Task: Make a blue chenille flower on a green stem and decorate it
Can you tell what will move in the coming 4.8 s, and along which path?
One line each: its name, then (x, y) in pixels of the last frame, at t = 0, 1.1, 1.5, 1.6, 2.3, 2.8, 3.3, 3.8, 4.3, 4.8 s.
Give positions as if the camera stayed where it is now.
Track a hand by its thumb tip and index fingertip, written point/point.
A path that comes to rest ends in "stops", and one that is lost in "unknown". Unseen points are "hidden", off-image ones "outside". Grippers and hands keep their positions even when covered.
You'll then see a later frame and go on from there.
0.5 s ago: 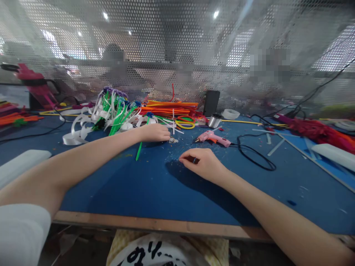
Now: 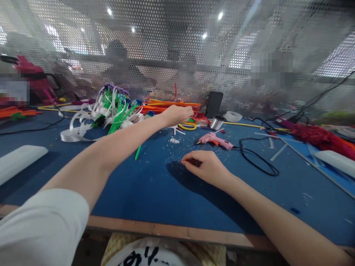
left hand: (189, 118)/(190, 116) (171, 135)/(172, 137) (170, 134)/(173, 135) (169, 135)/(172, 137) (166, 131)/(169, 134) (170, 131)/(178, 131) (180, 138)/(181, 140) (183, 141)/(186, 141) (183, 141)/(184, 144) (183, 141)/(185, 144)
right hand: (184, 162)/(182, 164) (183, 161)/(182, 163) (185, 160)/(184, 162) (184, 160)/(184, 162) (184, 162)/(183, 164) (183, 163)/(183, 165) (183, 163)/(183, 165) (183, 163)/(183, 165) (182, 165)/(181, 167) (211, 140)/(216, 141)

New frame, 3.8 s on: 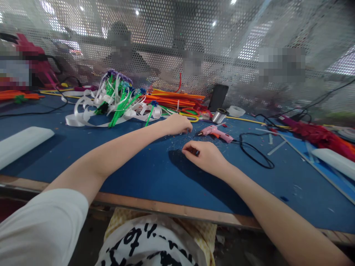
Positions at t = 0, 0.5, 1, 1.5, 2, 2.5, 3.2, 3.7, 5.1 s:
pink hot glue gun: (215, 132) (215, 132) (212, 130) (218, 130) (223, 134) stops
left hand: (185, 131)/(188, 132) (185, 132)/(186, 135) (185, 132)/(187, 135) (185, 129)/(190, 127) (191, 130)/(193, 127) (175, 139)/(175, 139) (175, 139)/(175, 137) (177, 140)/(176, 139) (179, 143)/(178, 141)
right hand: (185, 151)/(184, 153) (183, 153)/(182, 155) (213, 132)/(218, 133) (221, 134)/(228, 139) (204, 128)/(203, 129) (196, 127)/(195, 130) (207, 132)/(206, 135) (205, 136)/(205, 138) (197, 138)/(193, 138)

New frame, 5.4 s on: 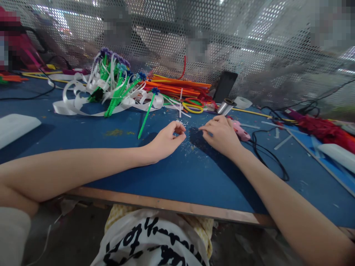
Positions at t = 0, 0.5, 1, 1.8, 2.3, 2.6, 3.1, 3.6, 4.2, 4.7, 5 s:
left hand: (185, 136)/(184, 134) (184, 136)/(184, 134) (184, 136)/(184, 134) (177, 128)/(177, 125) stops
right hand: (204, 130)/(198, 131) (202, 130)/(199, 131) (199, 130)/(198, 131) (205, 132)/(202, 133) (203, 134)/(201, 132) (202, 133)/(201, 130) (203, 134)/(206, 129) (196, 133)/(194, 133) (193, 128)/(193, 130) (200, 127)/(199, 131) (199, 131)/(198, 134)

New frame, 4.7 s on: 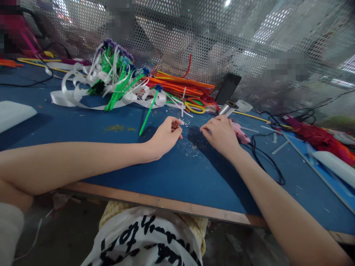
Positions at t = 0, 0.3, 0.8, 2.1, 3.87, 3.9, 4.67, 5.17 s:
left hand: (180, 129)/(181, 126) (180, 129)/(181, 126) (181, 129)/(181, 126) (181, 130)/(181, 127) (181, 129)/(182, 125) (182, 129)/(182, 125) (188, 125)/(186, 119) (191, 129)/(189, 122)
right hand: (203, 128)/(201, 131) (201, 131)/(200, 134) (208, 123)/(205, 126) (209, 128)/(208, 122) unknown

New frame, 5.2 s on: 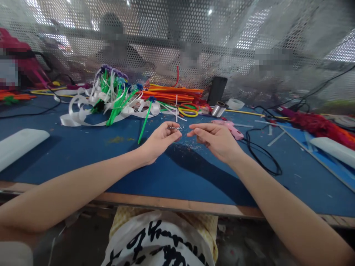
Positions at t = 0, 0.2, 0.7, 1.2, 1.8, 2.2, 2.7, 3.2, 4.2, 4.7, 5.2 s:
left hand: (180, 133)/(179, 127) (182, 132)/(179, 125) (180, 134)/(180, 128) (179, 135)/(179, 128) (180, 135)/(181, 129) (184, 137)/(183, 129) (182, 137)/(183, 129) (181, 137)/(181, 130) (187, 136)/(190, 137) (200, 153)/(195, 158) (197, 149)/(198, 146)
right hand: (193, 129)/(188, 127) (189, 135)/(184, 132) (187, 137)/(184, 135) (186, 137)/(183, 134) (188, 138)/(194, 141) (190, 139)/(193, 142) (189, 140)/(193, 143) (187, 142)/(188, 144) (188, 134)/(187, 135) (185, 132)/(187, 133) (184, 135)/(184, 135)

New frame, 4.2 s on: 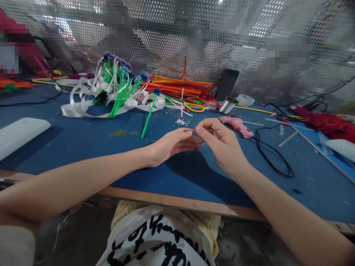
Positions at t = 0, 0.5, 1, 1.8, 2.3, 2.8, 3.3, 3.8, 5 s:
left hand: (197, 132)/(198, 134) (210, 151)/(203, 156) (207, 147)/(207, 143) (188, 137)/(189, 137) (188, 139)/(188, 142) (188, 136)/(187, 140) (188, 135)/(188, 139) (189, 136)/(188, 138) (191, 131)/(186, 134)
right hand: (197, 130)/(196, 131) (194, 127)/(195, 129) (193, 131)/(193, 132) (195, 135)/(192, 135) (190, 136)/(188, 134) (190, 141)/(188, 135) (192, 136)/(190, 133) (192, 134)/(194, 130) (197, 131)/(201, 128)

